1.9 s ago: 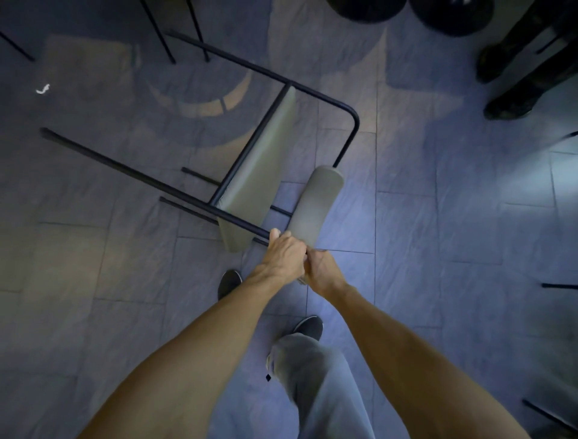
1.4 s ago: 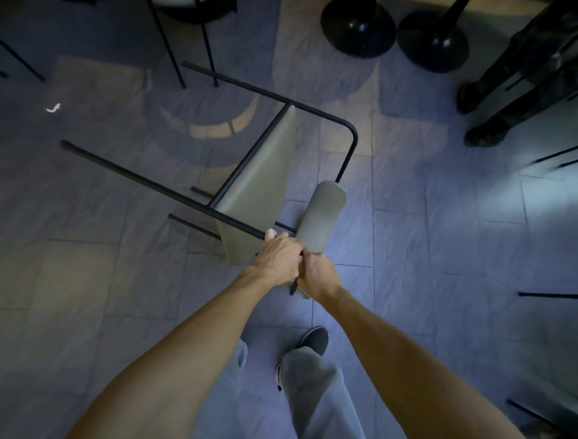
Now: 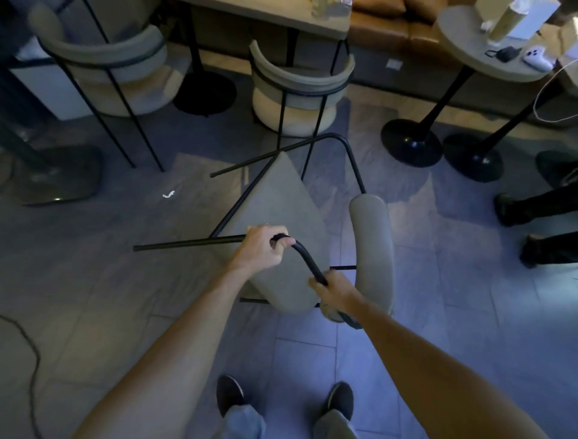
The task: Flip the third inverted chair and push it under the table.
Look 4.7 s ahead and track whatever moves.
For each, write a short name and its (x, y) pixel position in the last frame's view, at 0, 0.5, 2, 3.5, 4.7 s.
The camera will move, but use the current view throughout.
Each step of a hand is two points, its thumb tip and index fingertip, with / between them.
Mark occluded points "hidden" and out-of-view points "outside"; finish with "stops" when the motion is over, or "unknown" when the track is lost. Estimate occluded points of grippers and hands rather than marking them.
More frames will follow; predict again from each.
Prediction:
beige padded chair with black metal frame: (289, 237) (245, 215) (144, 186) (133, 215) (150, 192)
left hand: (290, 239)/(283, 248) (241, 228)/(233, 223) (141, 225)/(137, 230) (179, 275)/(178, 260) (136, 250)/(148, 238)
right hand: (308, 276)/(318, 289) (248, 247)/(254, 259) (159, 235)/(176, 224) (220, 259)/(211, 245) (168, 250)/(176, 244)

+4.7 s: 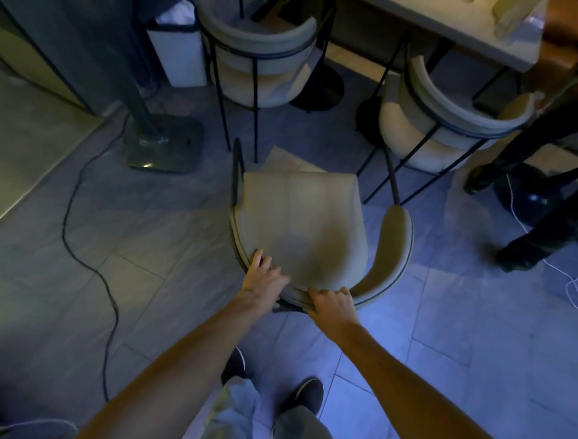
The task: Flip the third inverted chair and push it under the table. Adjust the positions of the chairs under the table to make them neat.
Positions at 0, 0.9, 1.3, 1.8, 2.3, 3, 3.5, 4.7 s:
beige padded chair with black metal frame: (307, 235) (327, 185) (325, 171) (323, 168) (312, 164) (318, 159) (310, 163) (310, 163)
left hand: (273, 291)/(283, 277) (280, 184)/(289, 177) (283, 181)/(295, 174) (293, 180)/(292, 168) (287, 177)/(282, 166) (309, 183)/(305, 169) (402, 167)/(403, 159) (476, 124)/(463, 118)
right hand: (307, 303)/(313, 294) (332, 220)/(328, 208) (329, 201)/(321, 189) (321, 195)/(315, 183) (321, 189)/(311, 178) (331, 185)/(328, 178) (407, 175)/(401, 166) (504, 130)/(493, 127)

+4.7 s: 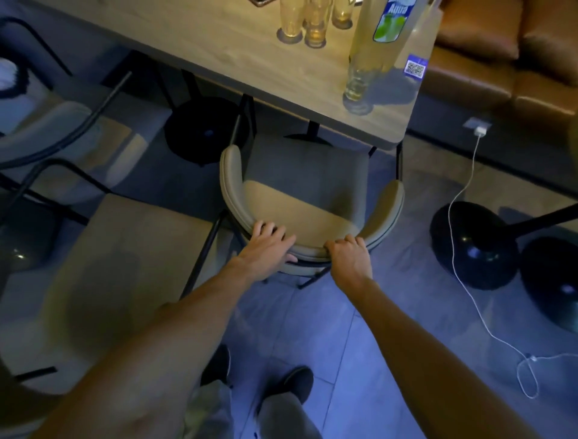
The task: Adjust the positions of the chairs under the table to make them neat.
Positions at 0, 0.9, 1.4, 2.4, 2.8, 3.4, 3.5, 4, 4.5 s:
beige padded chair with black metal frame: (113, 294) (113, 294) (113, 294) (116, 293) (126, 290) (159, 249) (163, 237) (180, 199) (178, 190)
beige padded chair with black metal frame: (307, 201) (348, 235) (358, 239) (367, 243) stops
left hand: (297, 256)/(287, 241) (367, 321)/(351, 304) (247, 326)/(246, 304) outside/(21, 401) outside/(7, 388) (34, 331)/(59, 317) (40, 308)/(72, 297) (86, 246)/(109, 236) (84, 229)/(110, 219)
right hand: (341, 261)/(330, 251) (410, 320)/(397, 309) (301, 321)/(299, 303) (66, 427)/(76, 392) (71, 412)/(89, 386) (133, 332)/(133, 318) (144, 310)/(143, 297) (169, 249)/(170, 237) (169, 233)/(173, 223)

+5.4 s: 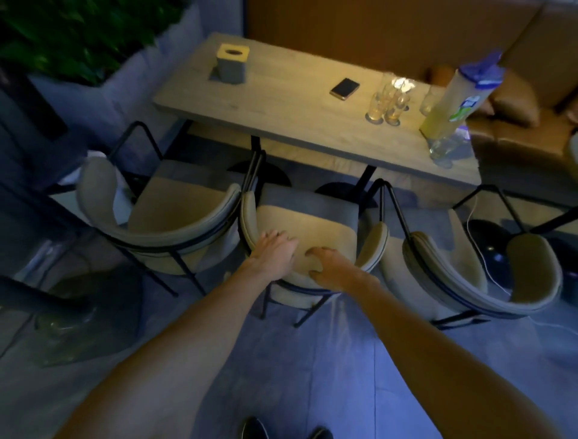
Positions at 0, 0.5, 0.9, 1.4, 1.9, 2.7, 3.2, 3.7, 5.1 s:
beige padded chair with black metal frame: (172, 215) (172, 215) (177, 208) (182, 216) (178, 218) (161, 216) (159, 214) (153, 211) (147, 215)
left hand: (296, 251)/(296, 241) (265, 211)/(266, 202) (208, 218)/(203, 204) (139, 252)/(148, 231) (115, 238)/(142, 236) (96, 239)/(128, 238) (90, 240)/(111, 241) (86, 238)/(110, 236) (261, 260)/(263, 257)
right hand: (310, 272)/(307, 252) (288, 218)/(282, 198) (252, 198)/(247, 186) (197, 235)/(197, 220) (187, 235)/(187, 236) (171, 240)/(167, 235) (165, 239)/(166, 236) (161, 239)/(162, 236) (258, 267)/(272, 260)

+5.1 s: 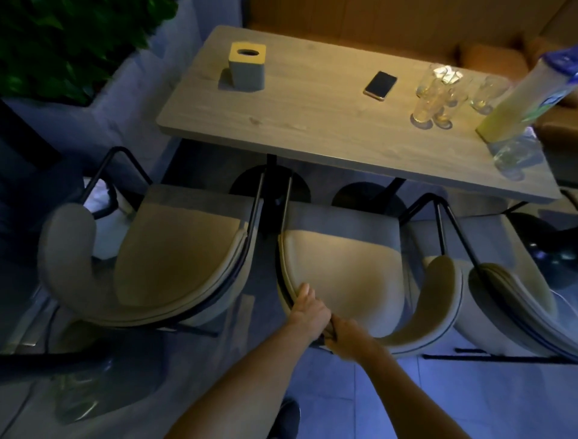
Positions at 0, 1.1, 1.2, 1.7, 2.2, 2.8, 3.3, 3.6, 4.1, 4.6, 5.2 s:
beige padded chair with black metal frame: (352, 276) (341, 276) (341, 276) (333, 275) stops
left hand: (314, 324)/(315, 316) (297, 322)/(297, 317) (295, 321)/(295, 315) (291, 322)/(287, 316) (288, 318)/(288, 318) (287, 316)/(290, 317) (289, 318)/(291, 311) (294, 324)/(301, 312) (425, 321)/(413, 300) (554, 309)/(536, 287) (546, 340)/(535, 317)
right hand: (316, 339)/(326, 321) (308, 339)/(311, 327) (305, 339)/(308, 326) (300, 339)/(301, 324) (302, 335)/(301, 323) (334, 353)/(331, 330) (337, 352)/(331, 328) (339, 352)/(335, 329) (418, 323)/(407, 302) (533, 326)/(542, 305) (539, 344)/(532, 328)

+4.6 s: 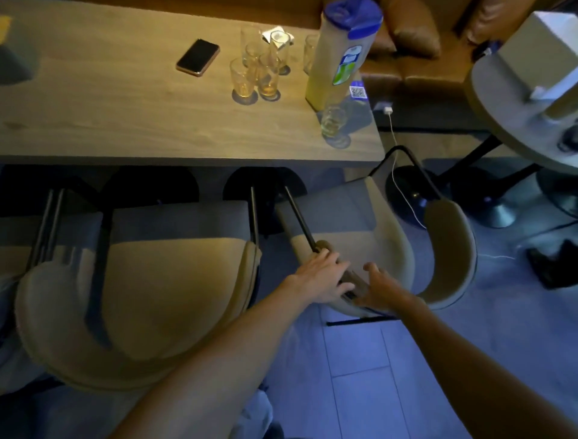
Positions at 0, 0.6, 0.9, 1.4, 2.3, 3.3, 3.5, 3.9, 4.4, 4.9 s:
beige padded chair with black metal frame: (375, 249) (370, 248) (363, 247) (358, 262) (341, 262) stops
left hand: (354, 283)/(347, 260) (369, 307)/(363, 285) (372, 307)/(363, 288) (351, 322)/(344, 308) (311, 316)/(312, 305) (314, 322)/(320, 308) (313, 324)/(322, 305) (225, 347)/(199, 317) (217, 352)/(205, 334) (218, 352)/(205, 330)
right hand: (350, 300)/(365, 273) (363, 313)/(364, 295) (403, 322)/(397, 308) (374, 340)/(371, 328) (336, 344)/(336, 331) (335, 340)/(335, 329) (335, 340)/(335, 331) (328, 343)/(329, 329) (297, 316)/(310, 311) (297, 316)/(307, 311)

